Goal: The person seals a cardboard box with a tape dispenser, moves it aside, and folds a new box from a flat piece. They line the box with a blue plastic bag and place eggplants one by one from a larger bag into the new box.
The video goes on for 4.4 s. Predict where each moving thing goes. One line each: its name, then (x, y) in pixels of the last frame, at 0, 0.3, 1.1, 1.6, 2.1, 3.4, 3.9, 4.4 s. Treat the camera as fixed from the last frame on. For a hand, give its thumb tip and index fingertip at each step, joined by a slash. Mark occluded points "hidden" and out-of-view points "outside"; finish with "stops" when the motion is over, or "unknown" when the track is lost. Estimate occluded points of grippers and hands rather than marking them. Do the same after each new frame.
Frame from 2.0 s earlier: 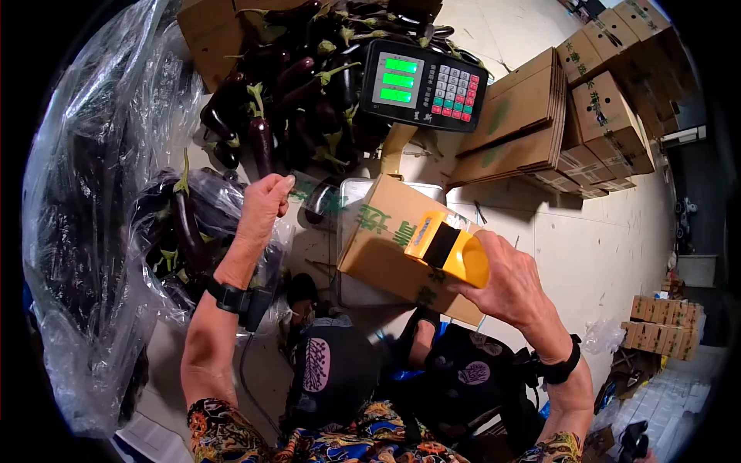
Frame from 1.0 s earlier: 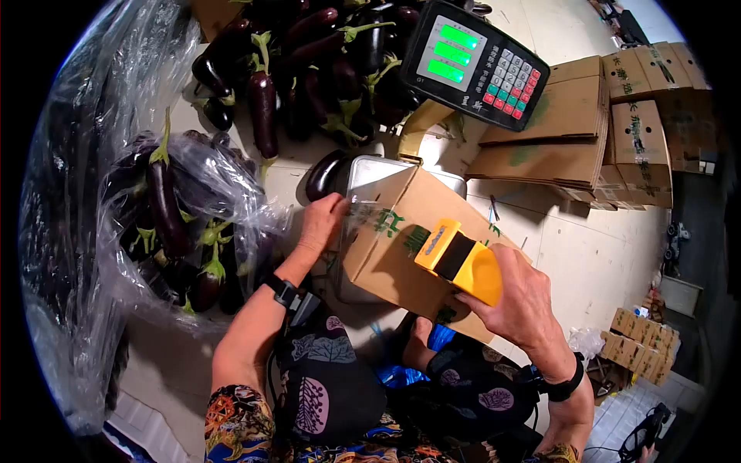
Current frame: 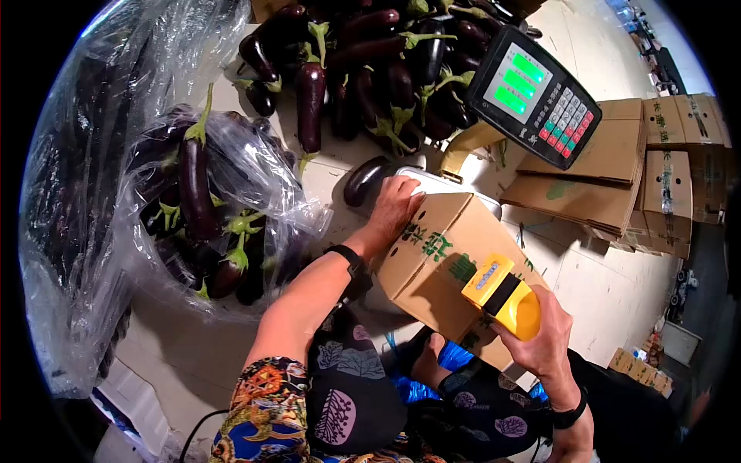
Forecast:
cardboard box with eggplant picture: (449, 269) (453, 270) (480, 289) (488, 296) (488, 297) (469, 285) (467, 283) (456, 284)
yellow tape dispenser: (504, 296) (510, 300) (568, 358) (556, 354) (530, 343) (521, 326) (532, 359) (532, 359)
left hand: (417, 198)/(419, 189) (439, 190)/(443, 190) (481, 215)/(468, 175) (486, 215)/(473, 181) (489, 214)/(476, 184) (490, 211)/(469, 191) (473, 194)/(475, 202) (444, 209)/(452, 215)
right hand: (498, 324)/(527, 287) (500, 327)/(532, 291) (546, 363)/(569, 341) (534, 360)/(556, 344) (512, 346)/(529, 338) (491, 305)/(496, 301) (524, 291)/(506, 273) (523, 296)/(496, 283)

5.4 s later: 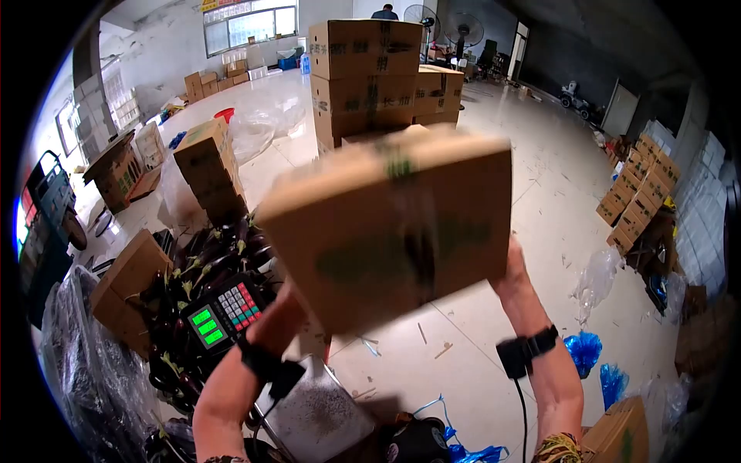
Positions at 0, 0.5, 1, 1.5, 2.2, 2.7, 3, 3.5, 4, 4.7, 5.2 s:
cardboard box with eggplant picture: (391, 226) (387, 115) stops
folding cardboard box with green smudges: (312, 278) (312, 278) (312, 278) (312, 278) (303, 235) (292, 271) (239, 341) (234, 437) (310, 397) stops
dark plump eggplant: hidden hidden hidden hidden hidden hidden hidden hidden (238, 406) (213, 445) (203, 445)
left hand: (327, 226)/(352, 226) (386, 192)/(372, 162) (384, 190)/(381, 158) (321, 264)/(306, 254) (293, 256)/(288, 255) (275, 267)/(275, 262) (175, 335)/(175, 325) (143, 417)/(143, 405) (250, 414)/(238, 408) (214, 450)/(228, 444) (209, 451)/(215, 442)
right hand: (504, 216)/(473, 211) (447, 199)/(442, 195) (421, 318)/(417, 316) (406, 367)/(404, 368) (420, 412)/(417, 414) (401, 422)/(401, 421) (411, 392)/(412, 386) (319, 426)/(322, 415) (354, 439)/(360, 434) (348, 425)/(355, 416) (341, 426)/(352, 419)

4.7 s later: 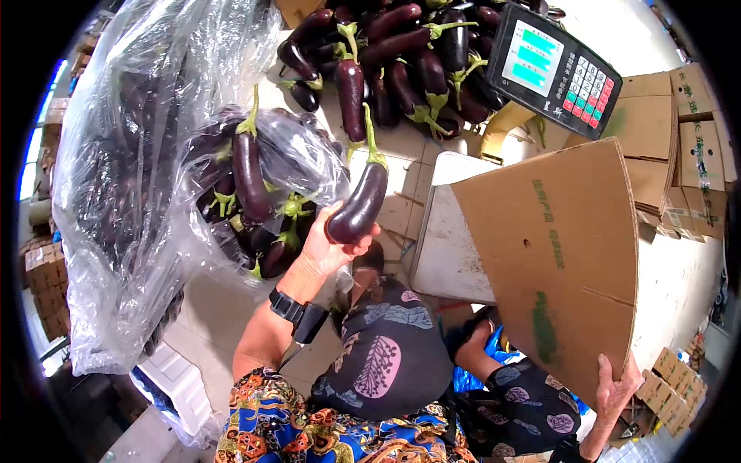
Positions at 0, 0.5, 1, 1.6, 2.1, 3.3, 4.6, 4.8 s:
dark plump eggplant: (360, 205) (357, 203) (362, 185) outside stops
long purple eggplant: (396, 45) (396, 45) (396, 45) (407, 36) (392, 32) (371, 92) (210, 185) (222, 186)
left hand: (335, 202)/(371, 209) (346, 214)/(357, 196) (363, 188)/(362, 182) (399, 58)/(388, 32) (396, 49)/(388, 43) (347, 66)/(371, 71) (219, 171)/(205, 160) (224, 178)/(211, 171)
right hand: (606, 356)/(615, 353) (606, 356)/(615, 356) (607, 358)/(615, 359) (608, 351)/(617, 348) (611, 347)/(620, 336) (611, 352)/(619, 341) (608, 358)/(612, 349) (600, 372)/(604, 357)

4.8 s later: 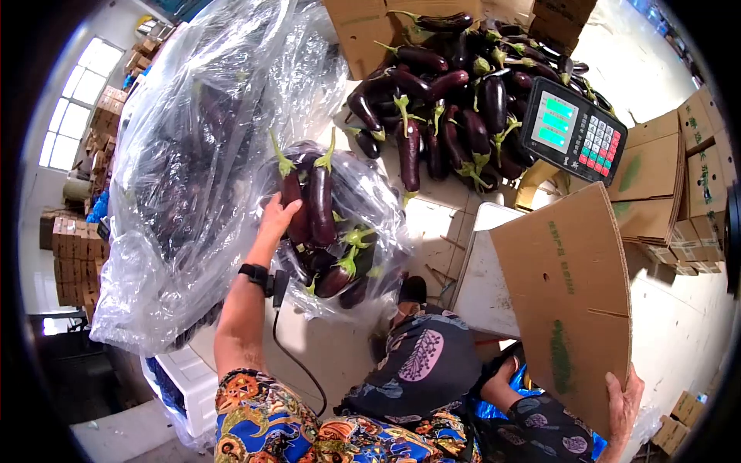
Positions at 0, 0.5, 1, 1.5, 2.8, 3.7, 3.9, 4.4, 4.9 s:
yellow tape dispenser: hidden hidden hidden hidden hidden hidden hidden (548, 369) (562, 364)
folding cardboard box with green smudges: (567, 295) (551, 299) (543, 310) (558, 333) (564, 318) (548, 318) (554, 325) (543, 310) (540, 307)
left hand: (297, 202)/(284, 195) (286, 206)/(291, 209) (529, 242)/(501, 162) (558, 249)/(560, 181) (551, 243)/(537, 188) (559, 237)/(559, 225) (555, 236)/(558, 225) (569, 231)/(560, 226) (568, 228)/(556, 222)
right hand: (612, 375)/(615, 364) (588, 376)/(593, 364) (561, 394)/(569, 352) (585, 371)/(583, 358) (598, 334)/(610, 313) (541, 381)/(577, 338) (586, 375)/(611, 345) (547, 386)/(556, 380) (569, 371)/(573, 366)

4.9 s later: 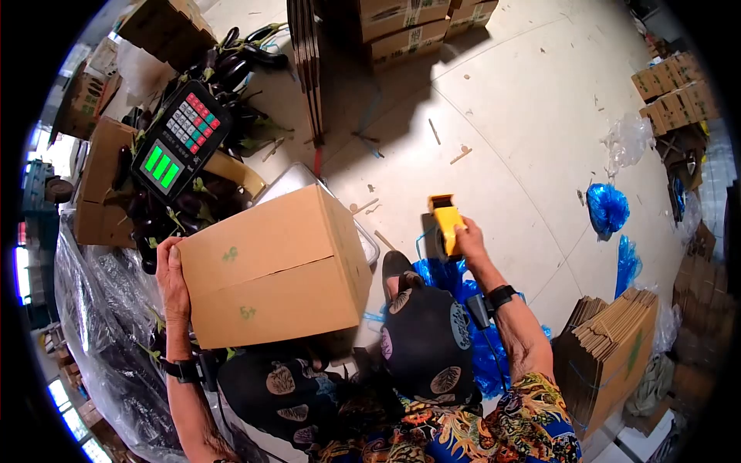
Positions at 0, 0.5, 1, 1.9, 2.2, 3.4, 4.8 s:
yellow tape dispenser: (443, 228) (464, 184) (210, 267) (218, 275) (207, 281) (228, 282) (213, 297)
folding cardboard box with green smudges: (276, 269) (265, 281) (246, 290) (194, 336) (194, 336) (267, 276) (230, 303)
left hand: (174, 245)/(182, 241) (174, 256)/(180, 249) (176, 258)/(178, 250) (154, 307)/(169, 308) (156, 300)/(170, 300) (226, 282)/(234, 281) (180, 262)/(167, 238)
right hand: (456, 225)/(458, 215) (510, 236)/(452, 178) (198, 339)/(185, 257) (224, 327)/(192, 275) (212, 328)/(180, 282) (215, 323)/(193, 283) (223, 325)/(192, 287)

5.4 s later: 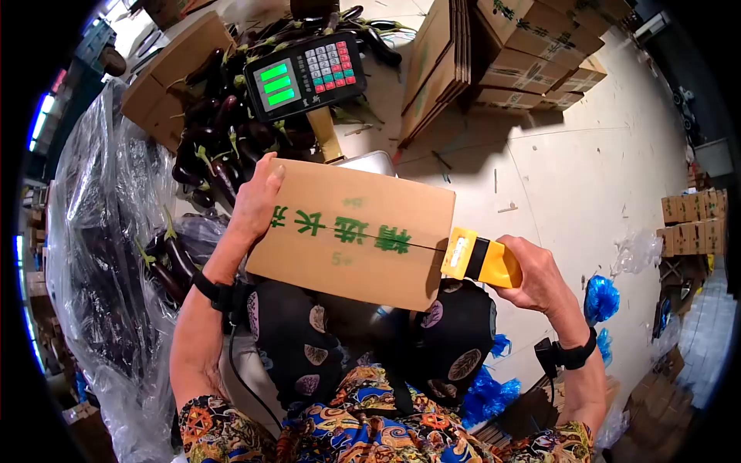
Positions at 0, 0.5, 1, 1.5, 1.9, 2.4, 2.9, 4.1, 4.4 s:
yellow tape dispenser: (480, 259) (466, 267) (463, 249) (447, 255) (471, 259) (491, 263) (491, 263) hidden hidden
folding cardboard box with green smudges: (351, 234) (355, 238) (357, 230) (354, 231) (358, 233) (343, 229) (365, 222) (350, 227) (361, 232)
left hand: (277, 169)/(272, 152) (281, 165)/(278, 153) (284, 162)/(278, 152) (282, 164)/(276, 150) (285, 162)/(282, 153) (272, 159)/(272, 158) (242, 191)/(250, 186) (272, 203)/(285, 185) (294, 207)/(300, 205)
right hand: (496, 283)/(501, 246) (474, 280)/(480, 255) (466, 252)/(467, 244) (436, 251)/(436, 242) (472, 253)/(484, 245) (417, 237)/(418, 235) (475, 185)/(465, 161) (432, 190)/(421, 199) (428, 202)/(406, 212)

